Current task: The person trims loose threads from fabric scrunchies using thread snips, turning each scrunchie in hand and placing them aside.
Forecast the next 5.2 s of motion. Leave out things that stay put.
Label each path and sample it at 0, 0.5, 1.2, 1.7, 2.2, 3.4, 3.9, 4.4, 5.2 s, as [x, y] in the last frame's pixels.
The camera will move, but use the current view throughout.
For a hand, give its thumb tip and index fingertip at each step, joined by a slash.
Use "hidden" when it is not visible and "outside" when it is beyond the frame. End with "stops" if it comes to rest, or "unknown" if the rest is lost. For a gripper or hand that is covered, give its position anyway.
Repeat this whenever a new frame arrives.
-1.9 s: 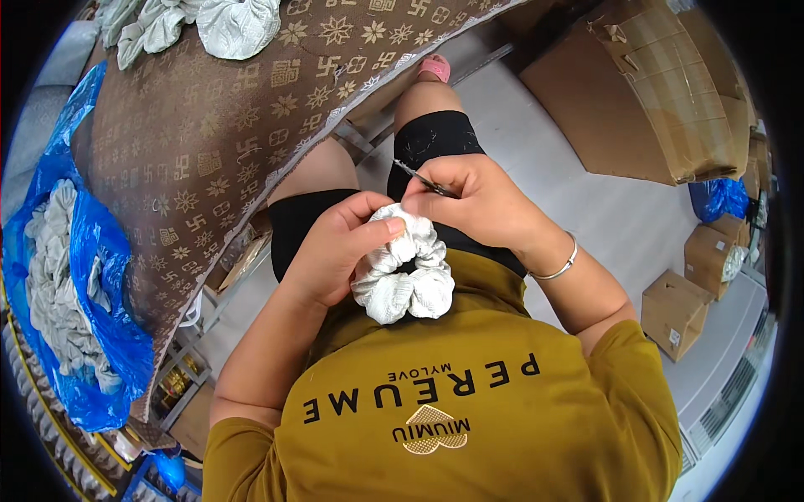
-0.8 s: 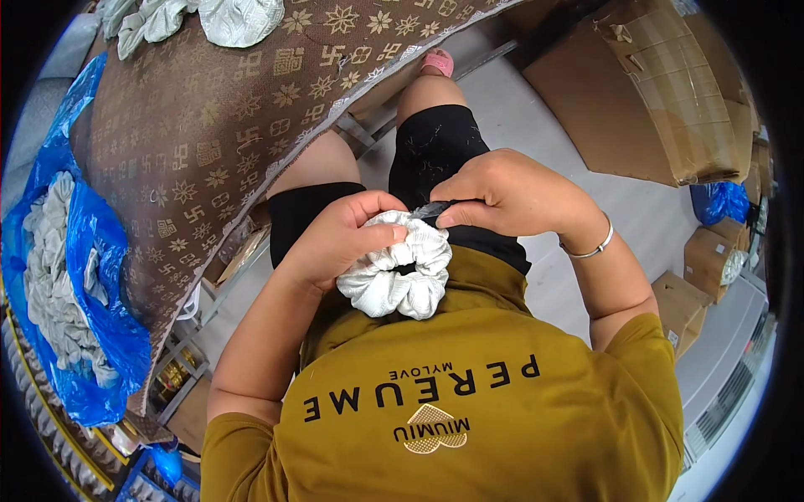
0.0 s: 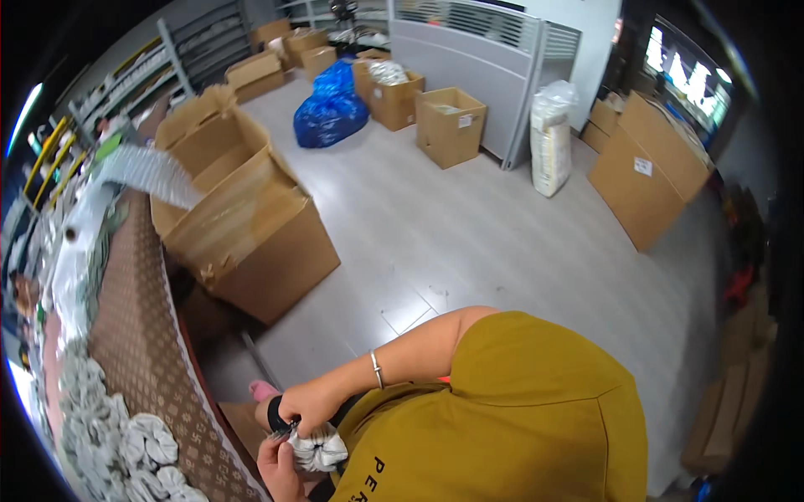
white fabric scrunchie: [319, 448] [306, 474] [141, 434] [157, 410] [156, 421] [144, 433] [144, 433] [144, 433] [205, 454]
black thread snips: [285, 430] hidden hidden [144, 380] [147, 392] hidden hidden hidden [183, 406]
left hand: [277, 443]/[277, 439] [285, 486]/[270, 483] unknown
right hand: [307, 438]/[299, 429] [282, 451]/[286, 441] [157, 441]/[153, 440] [146, 396]/[141, 395] [145, 403]/[141, 402] [234, 473]/[233, 475] [263, 385]/[263, 387] [196, 253]/[199, 263] [196, 435]/[194, 430]

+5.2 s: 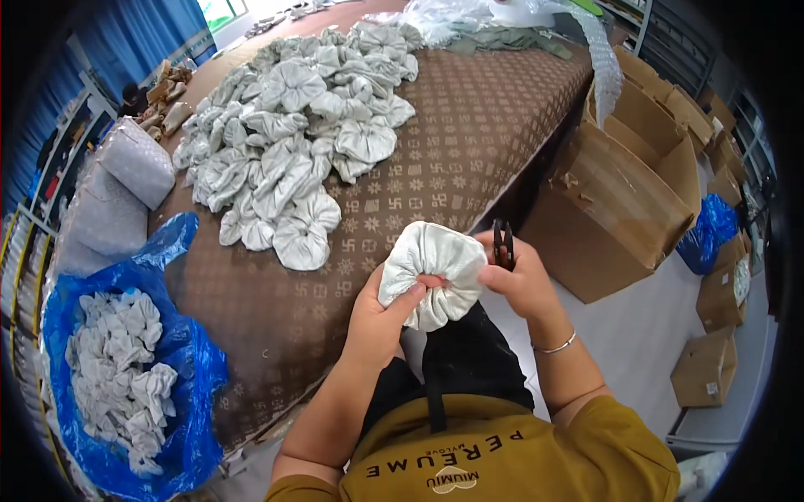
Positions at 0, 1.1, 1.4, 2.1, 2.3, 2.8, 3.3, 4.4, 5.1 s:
white fabric scrunchie: [432, 275] [438, 345] [437, 352] [442, 374] [439, 378] [445, 396] [445, 397] [454, 403] [447, 376]
black thread snips: [502, 245] [487, 294] [478, 301] [484, 276] [464, 323] [464, 339] [473, 341] [463, 365] [480, 337]
left hand: [417, 286]/[418, 260] [431, 334]/[422, 309] [427, 334]/[422, 322] [443, 357]/[435, 343] [439, 360]/[432, 350] [443, 373]/[442, 367] [443, 374]/[443, 366] [458, 385]/[459, 378] [442, 366]/[434, 338]
right hand: [469, 271]/[468, 260] [457, 317]/[464, 319] [449, 320]/[446, 316] [456, 297]/[456, 306] [452, 342]/[451, 341] [454, 359]/[452, 358] [479, 352]/[480, 347] [474, 365]/[482, 354] [465, 355]/[464, 360]

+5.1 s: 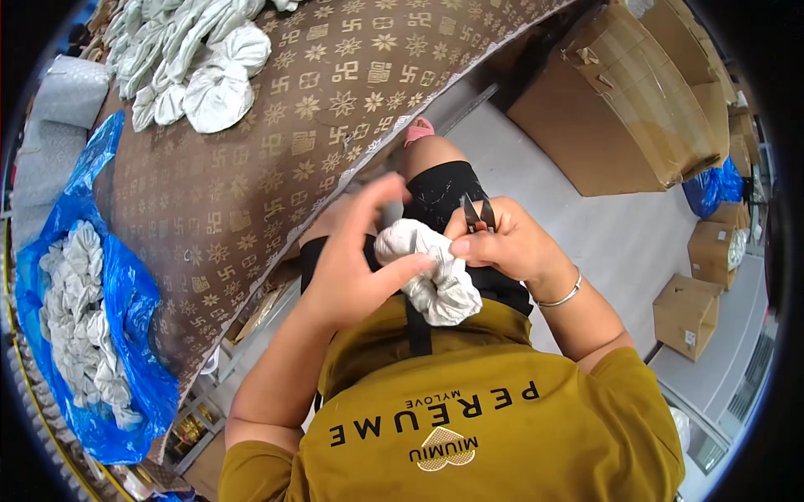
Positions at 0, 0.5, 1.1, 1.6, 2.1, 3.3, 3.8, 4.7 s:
white fabric scrunchie: [427, 271] [427, 283] [431, 295] [427, 299] [426, 304] [426, 288] [426, 291] [406, 227]
black thread snips: [479, 217] [462, 214] [442, 215] [452, 237] [445, 237] [453, 225] [449, 227] [484, 180]
left hand: [420, 255]/[410, 212] [408, 254]/[415, 241] [409, 247]/[419, 242] [409, 249]/[420, 244] [413, 255]/[423, 249] [401, 239]/[411, 244] [415, 256]/[416, 247] [384, 247]/[379, 198]
right hand: [455, 241]/[452, 249] [450, 241]/[445, 245] [428, 232]/[427, 229] [451, 253]/[453, 240] [450, 249]/[452, 240] [444, 251]/[444, 248] [441, 253]/[438, 248] [467, 205]/[464, 211]

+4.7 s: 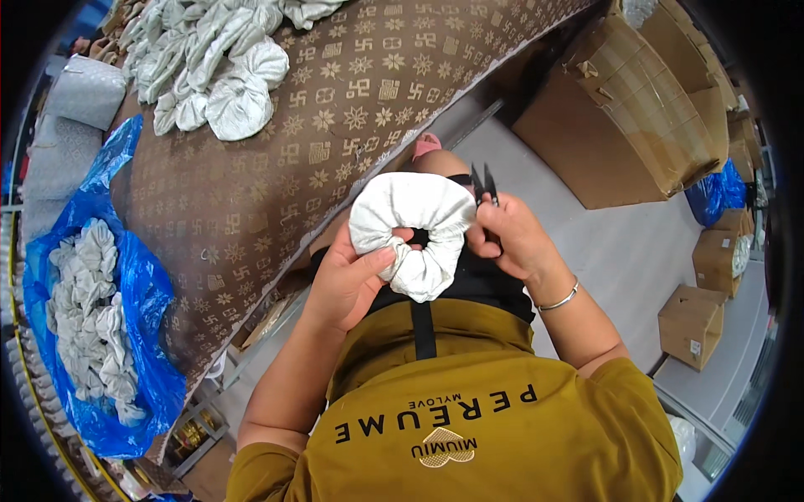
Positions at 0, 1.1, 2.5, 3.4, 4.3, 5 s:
white fabric scrunchie: [412, 233] [391, 211] hidden hidden hidden hidden
black thread snips: [485, 190] hidden [437, 163] [451, 202] [449, 197] [448, 221]
white fabric scrunchie: [245, 90] [245, 90] [378, 215] [378, 242] [366, 231] [403, 254]
left hand: [391, 252]/[387, 207] [347, 231]/[362, 195] [347, 233]/[334, 181] [324, 206]/[338, 207] [308, 208]/[323, 205] [399, 247]/[396, 221]
right hand: [469, 212]/[466, 219] [469, 187]/[468, 199] [401, 198]/[399, 194] [423, 242]/[422, 238] [425, 219]/[430, 227] [421, 240]/[417, 244]

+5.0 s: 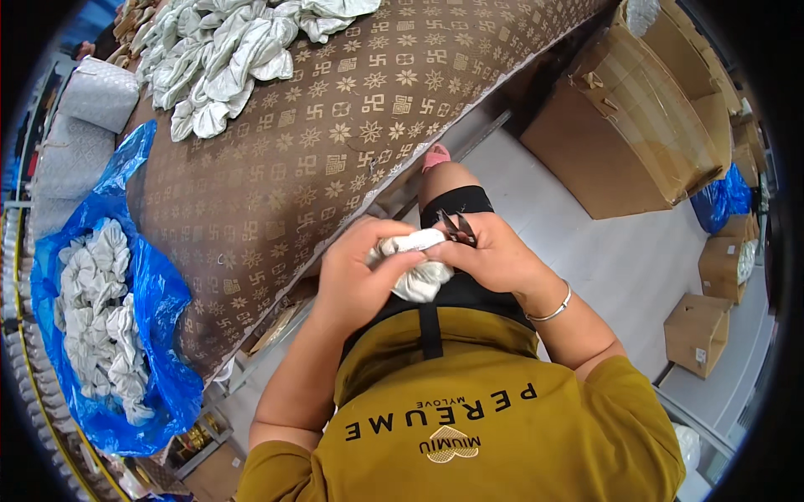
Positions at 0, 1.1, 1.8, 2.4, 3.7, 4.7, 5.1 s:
black thread snips: [457, 231] [483, 221] [500, 217] [482, 230] [471, 220] [498, 206] [482, 222]
white fabric scrunchie: [413, 262] [409, 242] [411, 252] [441, 289] [423, 257] [428, 256] [427, 264]
left hand: [411, 256]/[408, 231] [362, 213]/[365, 208] [386, 237]/[363, 230] [429, 252]/[428, 224] [382, 233]/[393, 222] [385, 237]/[393, 227] [389, 245]/[387, 228]
right hand: [431, 250]/[428, 253] [444, 252]/[447, 251] [461, 239]/[462, 237] [451, 255]/[455, 255] [449, 250]/[445, 243] [467, 227]/[466, 230] [455, 238]/[457, 244]

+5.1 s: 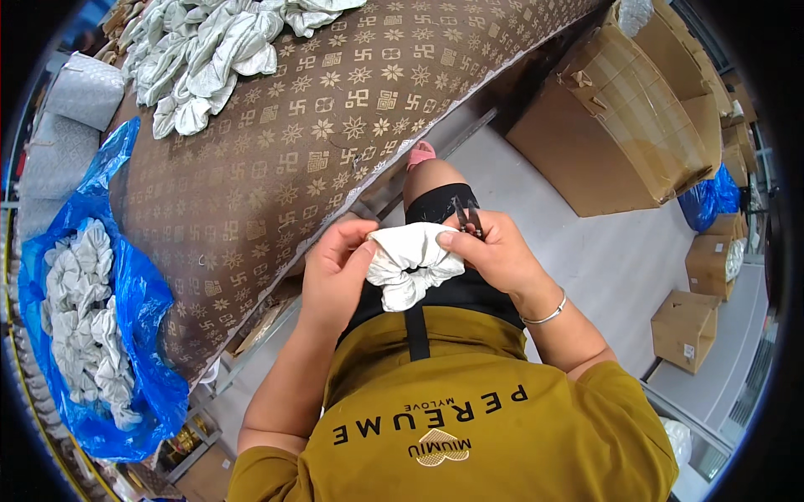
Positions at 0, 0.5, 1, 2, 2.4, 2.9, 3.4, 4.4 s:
black thread snips: [469, 220] [451, 226] [462, 233] [490, 197] [482, 231] [453, 242] [439, 227] [453, 235]
white fabric scrunchie: [413, 262] [404, 291] [408, 283] [407, 301] [389, 302] [390, 307] [392, 311] [421, 290]
left hand: [374, 242]/[372, 226] [407, 260]/[408, 250] [395, 251]/[402, 240] [409, 262]/[420, 252] [393, 257]/[408, 252] [397, 267]/[408, 262] [404, 274]/[416, 267] [401, 274]/[405, 263]
right hand: [441, 236]/[444, 242] [429, 252]/[432, 256] [432, 251]/[436, 256] [442, 222]/[441, 219] [438, 260]/[438, 255] [448, 261]/[450, 242] [448, 242]/[456, 244] [434, 259]/[430, 260]

